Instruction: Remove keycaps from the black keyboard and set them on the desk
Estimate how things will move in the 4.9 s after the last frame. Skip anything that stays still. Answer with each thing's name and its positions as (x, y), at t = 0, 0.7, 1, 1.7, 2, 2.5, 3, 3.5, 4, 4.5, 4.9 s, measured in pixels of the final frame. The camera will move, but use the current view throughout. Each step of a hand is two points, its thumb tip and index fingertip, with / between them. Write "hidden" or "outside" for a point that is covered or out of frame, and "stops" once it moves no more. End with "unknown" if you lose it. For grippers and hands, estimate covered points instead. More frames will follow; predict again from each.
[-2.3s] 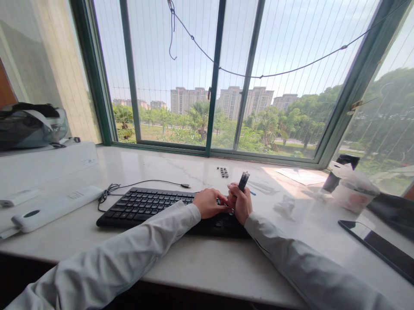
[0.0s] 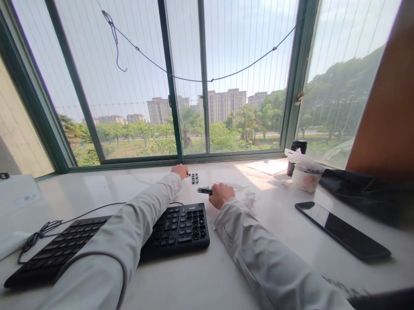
dark slim prying tool: (206, 191) (205, 192) (205, 192) (205, 192) (205, 191) (203, 189) (205, 176) (196, 186) (200, 184) (196, 187) (194, 188)
left hand: (188, 177)/(187, 175) (190, 178)/(190, 176) (190, 179)/(189, 176) (190, 178)/(189, 176) (189, 178)/(188, 175) (185, 187)/(184, 187) (182, 208)/(182, 208) (184, 215)/(185, 215) (185, 216)/(185, 217) (182, 218)/(181, 221) (181, 219)/(181, 222)
right hand: (213, 195)/(214, 194) (213, 195)/(213, 193) (213, 195)/(213, 194) (212, 196)/(213, 194) (213, 196)/(213, 194) (209, 191)/(209, 192) (194, 176)/(196, 186) (182, 184)/(188, 196) (186, 185)/(191, 194) (182, 189)/(188, 199) (180, 189)/(187, 200)

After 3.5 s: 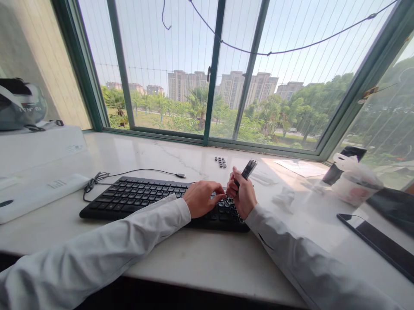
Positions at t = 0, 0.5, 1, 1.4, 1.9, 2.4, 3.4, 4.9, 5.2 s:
dark slim prying tool: (247, 171) (249, 170) (245, 172) (243, 173) (244, 176) (245, 178) (245, 180) (267, 172) (245, 167)
left hand: (225, 196)/(223, 196) (226, 197)/(224, 198) (222, 198)/(219, 201) (221, 199)/(218, 201) (229, 207)/(225, 202) (231, 207)/(226, 203) (230, 207)/(226, 203) (226, 198)/(224, 194) (222, 182)/(222, 180)
right hand: (233, 166)/(234, 179) (234, 168)/(237, 177) (229, 171)/(233, 182) (228, 171)/(232, 182) (229, 174)/(235, 188) (228, 178)/(237, 191) (227, 179)/(235, 192) (244, 169)/(252, 184) (232, 168)/(231, 177)

